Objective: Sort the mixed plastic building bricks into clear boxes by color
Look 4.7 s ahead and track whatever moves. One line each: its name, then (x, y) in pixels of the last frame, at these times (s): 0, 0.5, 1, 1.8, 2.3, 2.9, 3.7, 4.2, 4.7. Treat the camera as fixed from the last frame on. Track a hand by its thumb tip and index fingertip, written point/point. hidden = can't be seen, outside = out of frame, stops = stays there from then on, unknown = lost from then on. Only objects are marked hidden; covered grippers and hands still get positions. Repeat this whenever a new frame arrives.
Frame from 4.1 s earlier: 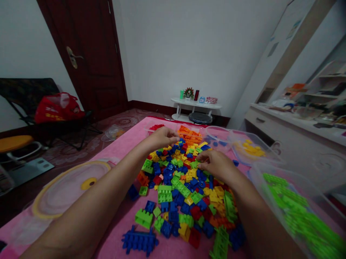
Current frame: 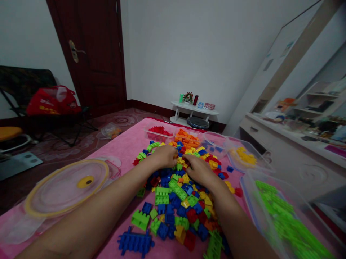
handful of yellow bricks: hidden (179, 158) (181, 156) (187, 152) (197, 152) (199, 160) (230, 157) (248, 156) (248, 156)
left hand: (175, 161)/(176, 159) (173, 166)/(181, 161) (170, 163)/(174, 165) (187, 161)/(192, 149) (191, 150)/(190, 143) (197, 148)/(198, 140) (183, 135)/(189, 133) (185, 165)/(190, 164) (199, 214)/(207, 206)
right hand: (189, 168)/(182, 156) (187, 171)/(180, 160) (191, 177)/(191, 171) (186, 153)/(185, 152) (204, 145)/(199, 148) (197, 145)/(195, 149) unknown

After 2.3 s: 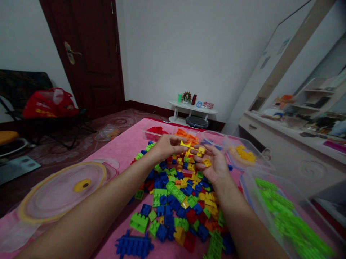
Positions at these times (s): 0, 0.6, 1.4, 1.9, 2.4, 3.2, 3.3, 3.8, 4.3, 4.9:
handful of yellow bricks: (196, 152) (198, 160) (228, 156) (245, 154) stops
long red brick: (239, 219) (239, 219) (239, 219) (239, 219) (239, 219) (211, 177) (208, 173) (194, 151) (173, 140) (165, 132)
left hand: (189, 149)/(189, 143) (195, 147)/(196, 139) (181, 134)/(187, 132) (183, 165)/(188, 164) (198, 215)/(207, 206) (192, 197)/(198, 191) (193, 195)/(198, 188) (191, 153)/(191, 154) (170, 132)/(172, 132) (210, 187)/(214, 178)
right hand: (202, 144)/(197, 147) (195, 144)/(193, 148) unknown

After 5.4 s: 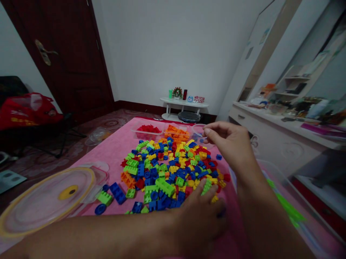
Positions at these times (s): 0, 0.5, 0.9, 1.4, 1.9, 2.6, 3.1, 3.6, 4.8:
pile of mixed plastic bricks: (171, 180) (171, 184) (170, 184) (170, 184) (170, 184) (174, 180) (173, 173) (176, 173) (175, 178)
left hand: (220, 241)/(224, 224) (178, 162)/(179, 160) (173, 157)/(174, 156) (176, 149)/(175, 145) (161, 128)/(162, 134) (157, 128)/(159, 130) (143, 112)/(146, 113) (139, 109)/(143, 112) (163, 130)/(170, 147)
right hand: (205, 130)/(203, 130) (209, 149)/(205, 146) (210, 159)/(211, 157) (189, 150)/(186, 146) (147, 172)/(152, 154) (159, 175)/(160, 174) (100, 214)/(103, 203) (142, 173)/(143, 173) (167, 146)/(167, 139)

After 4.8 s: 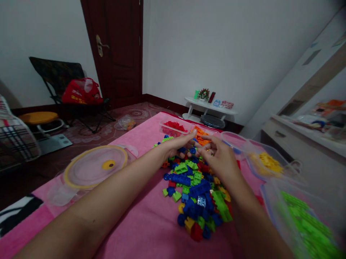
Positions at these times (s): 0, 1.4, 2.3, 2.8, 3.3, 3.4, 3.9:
handful of small blue bricks: (192, 151) hidden (240, 141) hidden hidden hidden hidden
handful of blue bricks: hidden hidden hidden (223, 153) (221, 146) (214, 143) (216, 149)
left hand: (199, 130)/(201, 150) (226, 156)/(223, 163) (200, 130)/(202, 133) (185, 169)/(185, 167) (202, 165)/(195, 162) (206, 149)/(201, 148) (198, 148)/(198, 141)
right hand: (200, 148)/(200, 140) (212, 149)/(202, 147) unknown

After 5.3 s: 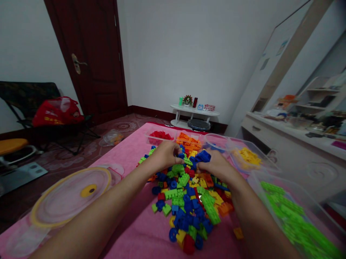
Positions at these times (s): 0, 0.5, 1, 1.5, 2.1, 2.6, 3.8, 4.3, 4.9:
handful of blue bricks: (202, 157) (195, 156) (207, 151) (217, 146) stops
handful of green bricks: hidden hidden hidden hidden hidden hidden (180, 169) (186, 154) (206, 153)
left hand: (183, 164)/(180, 158) (190, 153)/(189, 144) (182, 150)/(185, 147) (183, 161)/(185, 157) (150, 168)/(152, 159) (163, 159)/(165, 157) (170, 177)/(174, 167) (182, 148)/(178, 150) (186, 146)/(188, 144)
right hand: (199, 166)/(198, 163) (198, 145)/(192, 148) unknown

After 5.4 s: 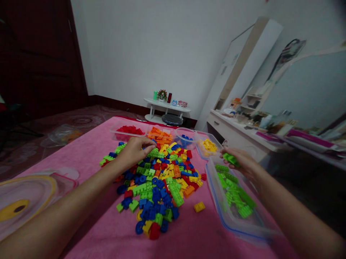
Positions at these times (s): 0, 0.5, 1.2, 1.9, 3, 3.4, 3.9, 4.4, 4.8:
handful of green bricks: (230, 158) (222, 176) (222, 176) (222, 176) (222, 176) hidden hidden hidden hidden
handful of green bricks: hidden hidden (156, 152) (151, 164) (180, 145) (236, 166) (233, 179) stops
yellow rectangular brick: (200, 207) (200, 207) (200, 207) (200, 207) (200, 207) (200, 207) (200, 207) (200, 207) (204, 190)
small yellow brick: hidden hidden hidden hidden hidden (198, 182) (194, 179) (199, 197) (196, 193)
left hand: (154, 146)/(157, 146) (151, 149)/(154, 148) (145, 175)/(151, 164) (142, 172)/(146, 167) (155, 139)/(156, 139) (158, 144)/(159, 144) (160, 161)/(164, 159) (158, 165)/(163, 163) (159, 165)/(163, 165)
right hand: (222, 148)/(221, 152) (191, 144)/(190, 147) (161, 154)/(157, 147) (152, 166)/(154, 165) (178, 133)/(175, 134) (228, 154)/(226, 155) (200, 182)/(194, 178) (203, 196)/(199, 195) (202, 190)/(203, 193)

